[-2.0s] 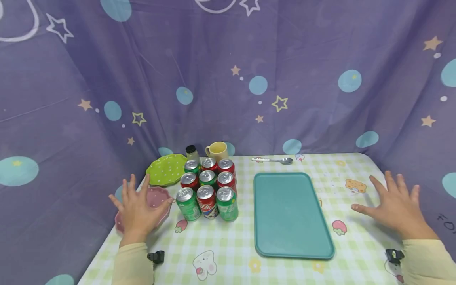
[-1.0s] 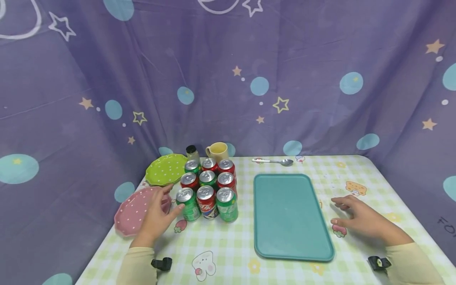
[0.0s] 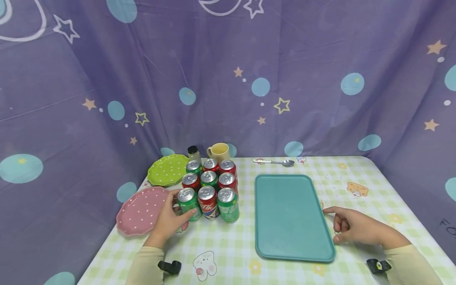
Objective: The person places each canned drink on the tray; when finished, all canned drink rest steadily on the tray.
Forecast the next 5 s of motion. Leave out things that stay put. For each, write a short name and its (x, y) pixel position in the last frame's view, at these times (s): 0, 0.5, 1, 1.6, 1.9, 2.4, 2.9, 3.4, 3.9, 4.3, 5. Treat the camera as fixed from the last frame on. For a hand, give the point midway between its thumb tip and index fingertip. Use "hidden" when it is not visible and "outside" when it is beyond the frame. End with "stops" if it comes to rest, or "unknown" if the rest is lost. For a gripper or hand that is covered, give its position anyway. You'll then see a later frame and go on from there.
green soda can: (190, 204) (189, 204) (182, 201) (172, 183) (193, 174) (241, 171) (274, 178) (291, 180) (302, 180) (305, 180) (307, 181)
left hand: (185, 200) (185, 200) (176, 197) (164, 178) (186, 168) (236, 165) (271, 171) (287, 173) (299, 174) (302, 173) (303, 173)

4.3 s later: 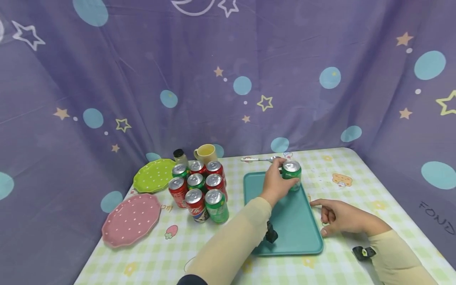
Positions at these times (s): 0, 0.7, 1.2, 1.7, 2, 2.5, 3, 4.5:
left hand: (288, 169) (289, 169) (282, 167) (258, 171) (228, 180) (188, 191) (188, 199) (192, 202)

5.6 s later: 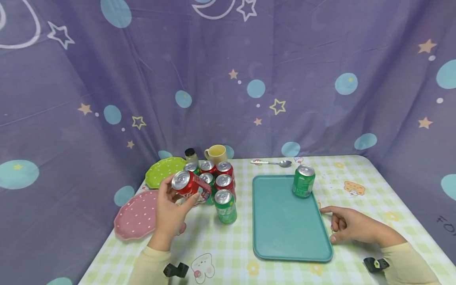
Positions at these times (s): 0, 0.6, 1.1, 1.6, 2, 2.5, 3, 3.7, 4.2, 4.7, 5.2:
red cola can with blue print: (191, 186) (225, 173) (260, 177) (275, 182) (280, 181) (284, 179) stops
left hand: (184, 184) (219, 169) (256, 173) (271, 177) (276, 175) (279, 173) (280, 173) (275, 165) (244, 176) (218, 194) (220, 201)

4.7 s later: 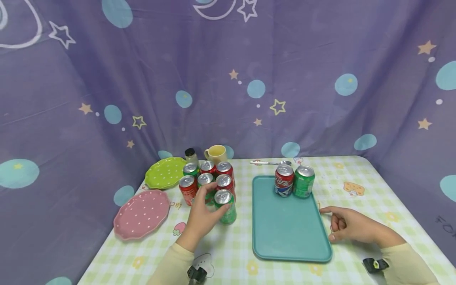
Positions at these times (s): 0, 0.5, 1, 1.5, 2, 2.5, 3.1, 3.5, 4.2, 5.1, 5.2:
green soda can: (225, 207) (225, 206) (225, 207) (224, 205) (231, 203) (246, 194) (261, 185) (265, 184) stops
left hand: (218, 194) (220, 201) (221, 202) (219, 201) (226, 197) (241, 189) (257, 179) (260, 176) (261, 174) (261, 172) (260, 170)

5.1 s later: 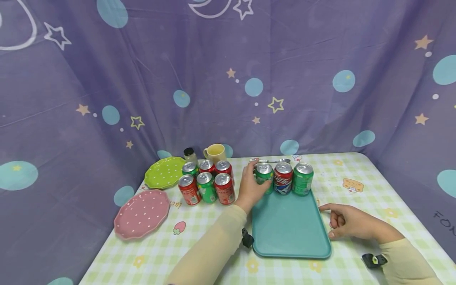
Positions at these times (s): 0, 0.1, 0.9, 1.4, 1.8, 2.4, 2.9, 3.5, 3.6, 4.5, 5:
red cola can: (190, 190) (190, 190) (190, 190) (190, 190) (189, 190) (188, 190) (188, 189) (184, 187) (182, 186) (193, 177) (235, 180)
left hand: (259, 170) (259, 168) (198, 173) (174, 179) (180, 183) (184, 186) (185, 187) (178, 186) (176, 185) (188, 176) (230, 178)

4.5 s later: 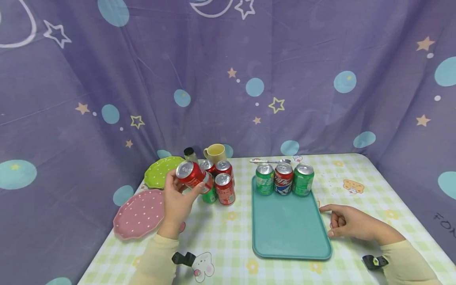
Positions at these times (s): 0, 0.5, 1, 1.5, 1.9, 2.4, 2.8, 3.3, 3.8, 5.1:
red cola can: (194, 177) (236, 180) (269, 189) (289, 195) (300, 196) (309, 196) stops
left hand: (189, 176) (231, 178) (265, 186) (285, 191) (296, 192) (303, 191) (303, 191) (303, 192) (277, 180) (191, 182)

